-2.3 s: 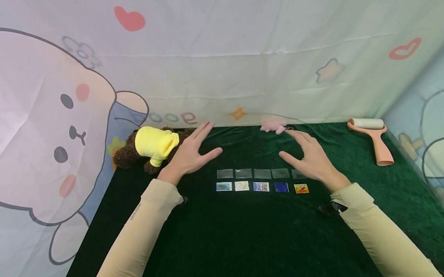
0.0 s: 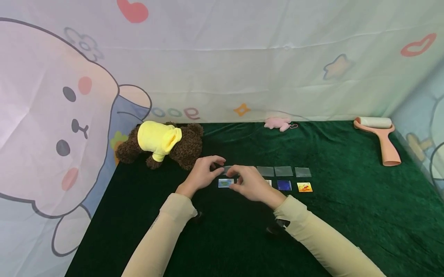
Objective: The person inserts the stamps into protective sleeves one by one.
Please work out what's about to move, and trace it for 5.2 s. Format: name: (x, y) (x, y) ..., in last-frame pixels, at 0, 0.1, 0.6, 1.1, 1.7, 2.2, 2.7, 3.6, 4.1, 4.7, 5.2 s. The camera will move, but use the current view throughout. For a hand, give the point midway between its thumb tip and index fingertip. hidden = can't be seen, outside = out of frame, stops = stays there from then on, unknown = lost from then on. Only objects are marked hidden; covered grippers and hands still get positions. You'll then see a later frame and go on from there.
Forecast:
blue and green stamp: (225, 183) (225, 183) (225, 183) (225, 183) (238, 176) (249, 171) (252, 167) (254, 159) (253, 159) (250, 157) (249, 157)
clear plastic sleeve: (226, 170) (226, 170) (226, 170) (225, 167) (226, 170) (227, 169) (230, 167) (236, 163) stops
left hand: (223, 163) (223, 164) (224, 165) (224, 166) (223, 166) (224, 166) (227, 163) (232, 161) stops
right hand: (226, 178) (226, 178) (225, 178) (227, 179) (238, 171) (247, 164) (251, 160) (255, 155) (254, 154) stops

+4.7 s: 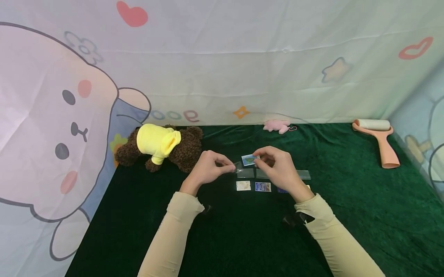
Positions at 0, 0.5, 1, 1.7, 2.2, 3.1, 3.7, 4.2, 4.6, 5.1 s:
blue and green stamp: (249, 160) (248, 160) (248, 160) (247, 163) (246, 163) (245, 162) (243, 163) (244, 164) (243, 164) (244, 169)
left hand: (232, 166) (232, 165) (232, 165) (233, 163) (236, 158) (239, 163) stops

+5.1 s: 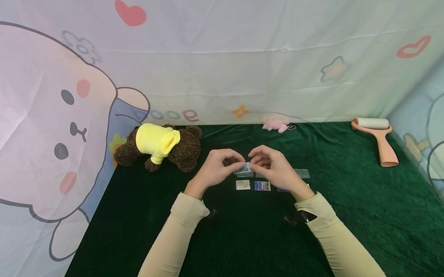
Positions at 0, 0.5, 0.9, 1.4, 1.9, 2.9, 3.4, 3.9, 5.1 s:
blue and green stamp: (243, 168) (241, 170) (231, 170) (225, 175) stops
clear plastic sleeve: (242, 168) (241, 170) (231, 170) (225, 175) stops
white stamp: (243, 185) (243, 185) (243, 185) (243, 185) (243, 185) (243, 185) (243, 185) (244, 185) (259, 167)
left hand: (242, 162) (238, 165) (230, 163) (224, 169) (225, 170) (235, 159) (238, 161) (238, 161) (245, 168)
right hand: (246, 160) (248, 159) (252, 155) (249, 162) (250, 163) (243, 175) (239, 179) (239, 181) (255, 161)

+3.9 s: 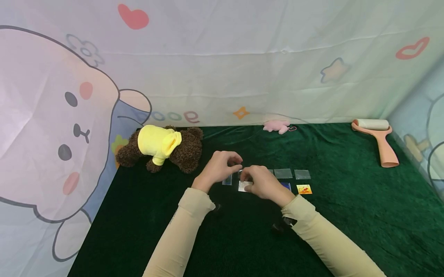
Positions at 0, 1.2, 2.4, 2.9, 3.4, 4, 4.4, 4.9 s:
white stamp: (245, 186) (260, 168) (260, 158) (257, 160) (258, 156) (258, 156) (257, 159) (256, 162)
clear plastic sleeve: (240, 174) (247, 173) (244, 168) (242, 165) stops
left hand: (239, 162) (246, 169) (241, 162) stops
right hand: (240, 182) (256, 162) (258, 155) (256, 156) (257, 155) (257, 153) (256, 156) (255, 158)

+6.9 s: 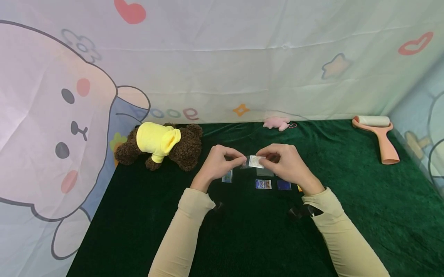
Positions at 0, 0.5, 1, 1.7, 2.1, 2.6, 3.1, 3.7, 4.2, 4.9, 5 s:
white stamp: (257, 162) (257, 162) (257, 162) (256, 161) (255, 160) (253, 158) (251, 159) (253, 160) (253, 161) (248, 163) (247, 162)
left hand: (242, 158) (243, 158) (244, 159) (246, 157) (247, 161) (246, 158) (250, 159) (252, 160) (254, 160) (250, 155) (249, 154)

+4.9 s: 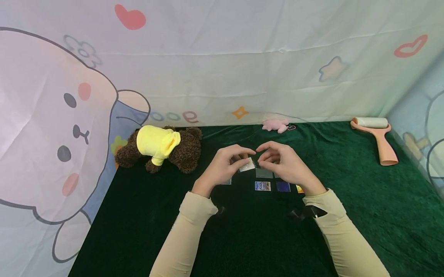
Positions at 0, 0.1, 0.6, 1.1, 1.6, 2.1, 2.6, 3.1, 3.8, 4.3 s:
white stamp: (247, 165) (246, 164) (245, 162) (243, 169) (242, 173) (241, 174) (241, 176) stops
clear plastic sleeve: (247, 165) (246, 164) (244, 163) (243, 170) (242, 174) (241, 175) (241, 177) stops
left hand: (249, 157) (248, 156) (242, 156) (239, 160) (238, 166) (237, 171) (239, 172) (240, 170) (246, 164) (248, 164)
right hand: (255, 156) (255, 155) (257, 154) (257, 153) (258, 155) (257, 157) (259, 156) (261, 156) (262, 174) (260, 180)

